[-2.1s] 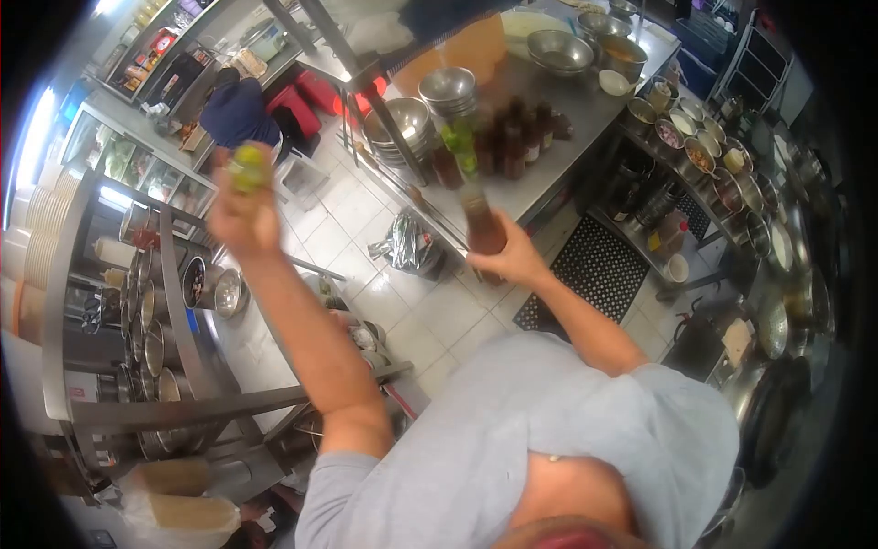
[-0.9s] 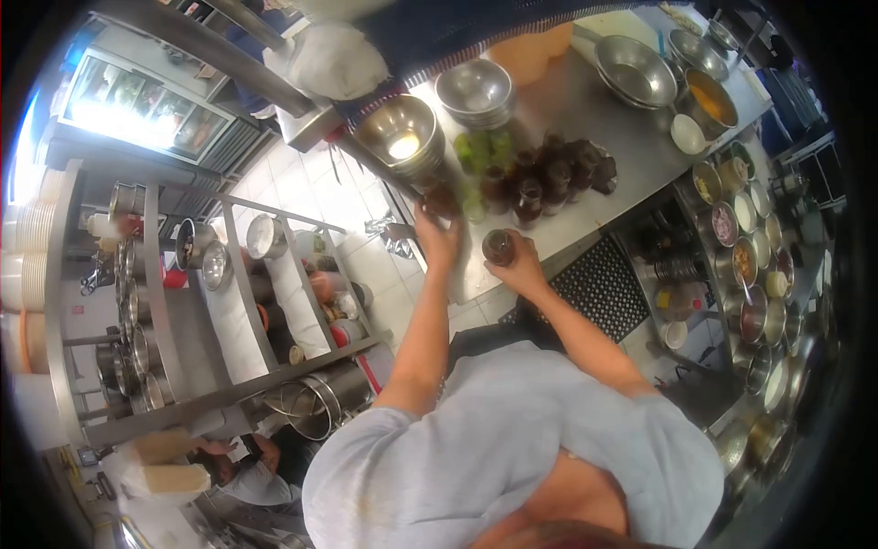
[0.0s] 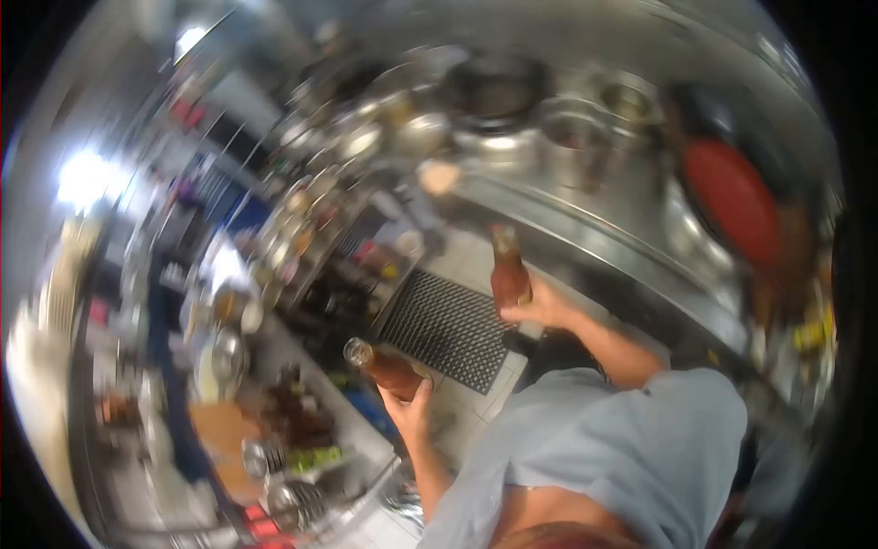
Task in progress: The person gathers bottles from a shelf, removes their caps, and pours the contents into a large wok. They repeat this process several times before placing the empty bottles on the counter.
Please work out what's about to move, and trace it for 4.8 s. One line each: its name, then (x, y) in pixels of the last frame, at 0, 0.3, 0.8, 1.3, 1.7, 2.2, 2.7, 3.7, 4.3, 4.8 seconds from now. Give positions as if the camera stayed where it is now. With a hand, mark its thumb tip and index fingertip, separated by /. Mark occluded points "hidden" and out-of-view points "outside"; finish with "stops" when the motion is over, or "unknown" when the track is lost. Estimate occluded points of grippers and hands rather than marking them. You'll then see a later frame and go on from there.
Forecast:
glass sauce bottle: (509, 276) (732, 208) (777, 190) (781, 146) (778, 139) (784, 150) (767, 151) (778, 139) (793, 146) (790, 147)
glass sauce bottle: (387, 371) (565, 219) (737, 142) (749, 130) (742, 118) (731, 108) (738, 119) (735, 118) (738, 111) (744, 114)
left hand: (427, 381)/(391, 366) (592, 267)/(550, 218) (745, 153)/(725, 127) (763, 141)/(750, 120) (756, 129)/(741, 108) (748, 119)/(733, 98) (748, 134)/(736, 113) (747, 130)/(731, 107) (752, 125)/(738, 102) (758, 125)/(743, 103)
right hand: (504, 318)/(500, 274) (716, 237)/(742, 207) (781, 207)/(787, 190) (778, 150)/(785, 135) (771, 136)/(776, 128) (771, 139)/(781, 133) (763, 147)/(770, 141) (772, 140)/(780, 134) (783, 140)/(794, 137) (779, 135)/(787, 132)

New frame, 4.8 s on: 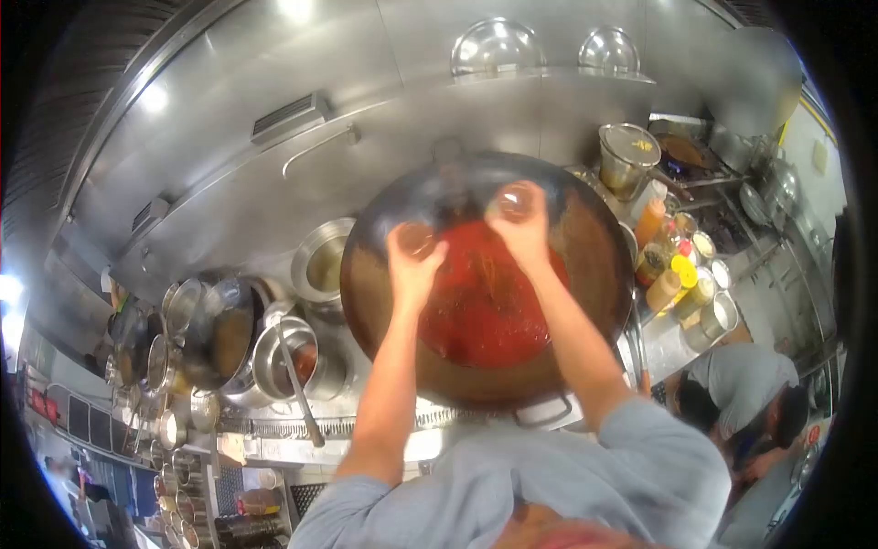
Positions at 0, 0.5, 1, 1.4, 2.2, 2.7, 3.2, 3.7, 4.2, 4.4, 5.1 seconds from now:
glass sauce bottle: (513, 206) (519, 132) (490, 223) (524, 168) (508, 161) (498, 212) (493, 201) (558, 139) (494, 219) (498, 235) (503, 156)
glass sauce bottle: (417, 243) (391, 172) (424, 241) (389, 206) (409, 205) (408, 238) (403, 242) (396, 222) (418, 239) (387, 210) (391, 188)
left hand: (444, 238)/(413, 221) (417, 173)/(389, 156) (448, 249)/(419, 230) (425, 207)/(389, 185) (431, 199)/(400, 180) (414, 224)/(398, 214) (393, 224)/(383, 216) (422, 223)/(395, 202) (443, 247)/(416, 226) (426, 213)/(380, 185) (425, 200)/(391, 175)
right hand: (487, 210)/(502, 183) (481, 150)/(502, 120) (483, 232)/(495, 206) (482, 181)/(505, 145) (485, 153)/(505, 119) (482, 204)/(502, 177) (474, 204)/(492, 172) (501, 174)/(526, 125) (478, 242)/(497, 205) (480, 254)/(493, 222) (483, 176)/(504, 139)

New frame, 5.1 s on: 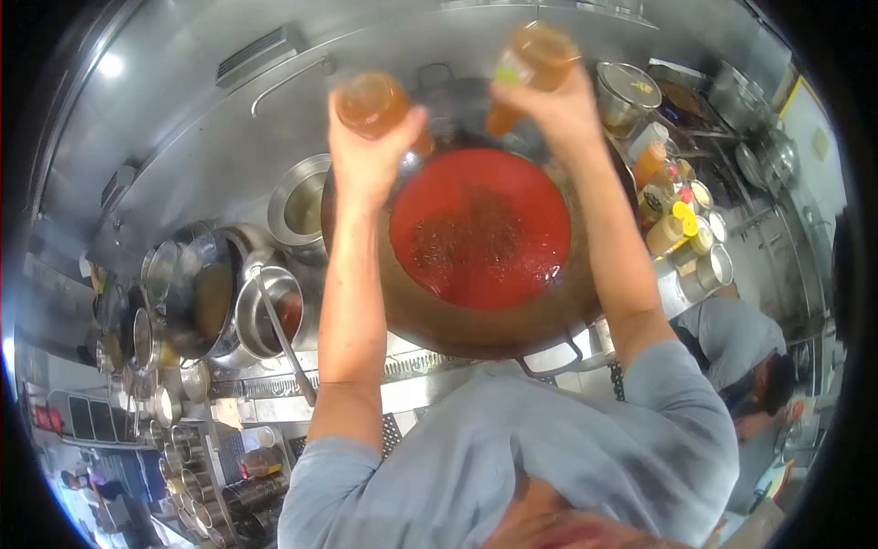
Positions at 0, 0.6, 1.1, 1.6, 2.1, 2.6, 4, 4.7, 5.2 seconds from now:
glass sauce bottle: (528, 71) (424, 151) (294, 377) (366, 334) (382, 341) stops
glass sauce bottle: (380, 111) (299, 280) (366, 370) (381, 359) (378, 366) stops
glass sauce bottle: hidden hidden hidden hidden hidden hidden outside outside (396, 273)
glass sauce bottle: hidden hidden hidden hidden hidden hidden outside (308, 524) (524, 252)
left hand: (424, 122)/(381, 95) (267, 289)/(281, 265) (355, 357)/(345, 362) (360, 360)/(361, 355) unknown
right hand: (495, 95)/(517, 57) (411, 181)/(411, 133) (307, 388)/(282, 355) (364, 348)/(354, 316) unknown

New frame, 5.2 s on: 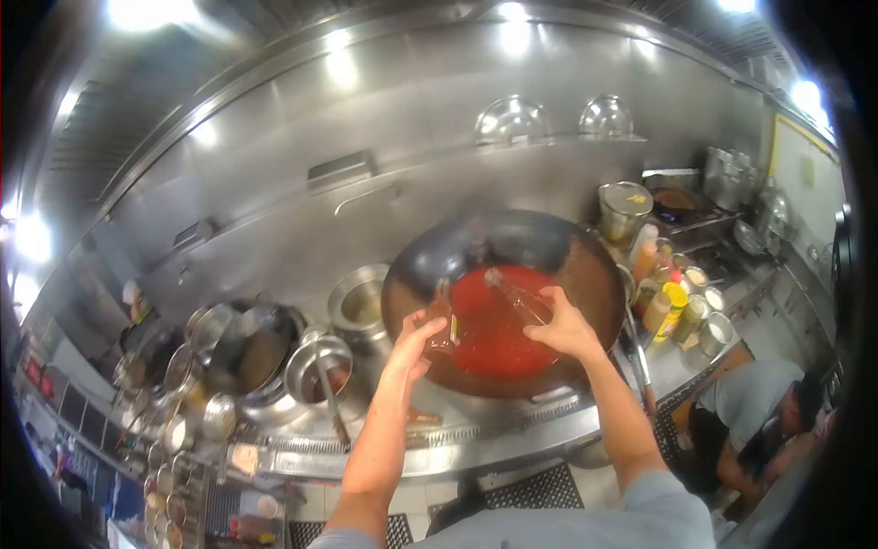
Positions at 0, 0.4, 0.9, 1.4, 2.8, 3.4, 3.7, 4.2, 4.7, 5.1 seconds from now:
glass sauce bottle: (440, 318) (444, 287) (442, 250) (450, 236) (446, 244) (450, 249) (443, 233) (442, 237) (433, 230) (434, 228)
glass sauce bottle: (525, 302) (537, 268) (518, 234) (522, 208) (517, 227) (506, 232) (508, 216) (511, 210) (526, 197) (534, 196)
left hand: (440, 322)/(427, 309) (447, 295)/(435, 283) (444, 240)/(428, 238) (469, 235)/(449, 224) (469, 243)/(447, 232) (469, 251)/(446, 237) (462, 231)/(441, 219) (459, 239)/(439, 227) (458, 236)/(437, 223) (460, 230)/(438, 218)
right hand: (528, 331)/(543, 294) (529, 276)/(544, 248) (502, 238)/(512, 221) (503, 219)/(516, 199) (499, 235)/(512, 217) (491, 241)/(501, 224) (494, 221)/(505, 203) (499, 218)/(511, 201) (501, 213)/(514, 193) (507, 212)/(522, 193)

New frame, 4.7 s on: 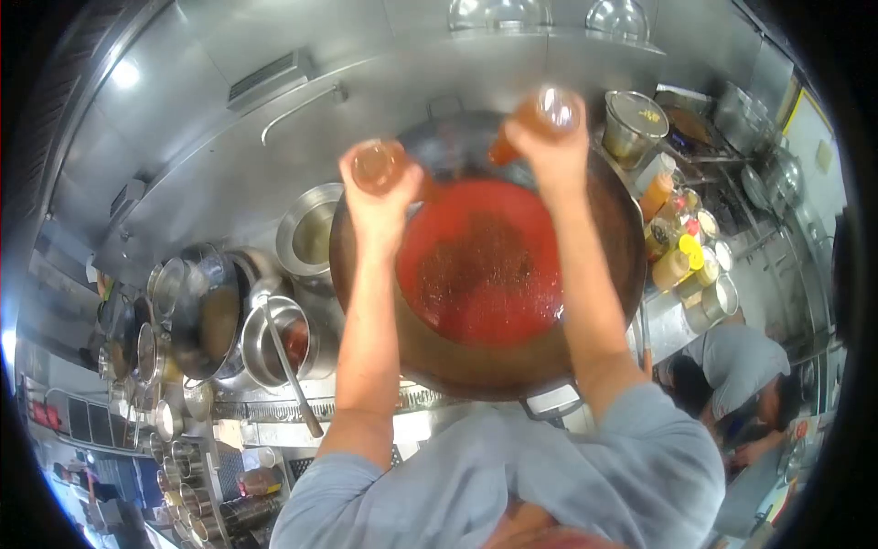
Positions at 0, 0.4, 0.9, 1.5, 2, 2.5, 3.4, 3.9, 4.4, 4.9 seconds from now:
glass sauce bottle: (386, 172) (384, 172) (423, 201) (397, 205) (378, 235) (383, 239) (372, 393) (350, 390) (390, 362) (390, 362)
glass sauce bottle: (538, 121) (552, 120) (506, 174) (499, 173) (504, 162) (538, 175) (410, 386) (420, 377) stops
left hand: (425, 179)/(391, 158) (428, 176)/(392, 153) (441, 197)/(412, 178) (432, 211)/(400, 195) (418, 236)/(372, 222) (381, 263)/(341, 259) (357, 409)/(360, 398) (355, 395)/(344, 409) (378, 403)/(362, 405) (387, 517)/(380, 522)
right hand: (496, 143)/(517, 111) (506, 143)/(529, 112) (487, 172)/(503, 148) (479, 186)/(493, 159) (478, 190)/(491, 154) (503, 223)/(538, 173) (418, 408)/(418, 386) (416, 419)/(413, 416) (411, 272)/(408, 270) (410, 273)/(409, 270)

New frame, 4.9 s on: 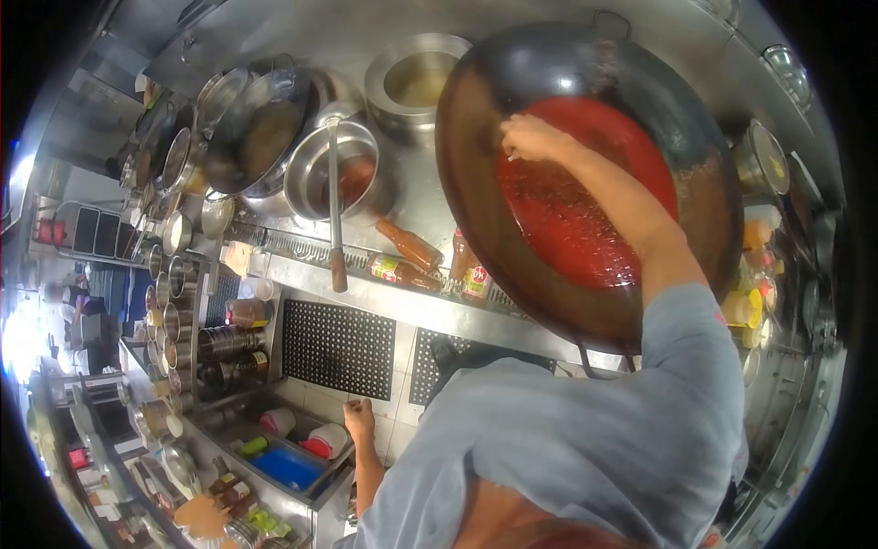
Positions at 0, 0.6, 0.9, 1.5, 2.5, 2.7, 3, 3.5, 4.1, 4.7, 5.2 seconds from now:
glass sauce bottle: hidden hidden hidden hidden hidden hidden hidden hidden (238, 502) (262, 504) (254, 470)
glass sauce bottle: hidden hidden hidden hidden hidden hidden hidden hidden (233, 486) (255, 487) (294, 468)
left hand: (367, 399)/(358, 402) (358, 422)/(353, 423) (365, 437)/(362, 439) (342, 413)/(347, 419) (345, 403)/(345, 404) (351, 422)/(353, 423) (368, 464)/(369, 465) (302, 524)/(297, 529) (243, 497)/(238, 509) (267, 497)/(260, 506) (278, 485)/(251, 456)
right hand: (515, 156)/(515, 153) (512, 136)/(507, 132) (410, 35)/(410, 34) (417, 90)/(431, 85) (295, 16)/(299, 8) (282, 33)/(284, 27) (334, 142)/(346, 125) (272, 289)/(283, 275) (245, 495)/(229, 482) (269, 495)/(254, 485) (323, 494)/(295, 454)

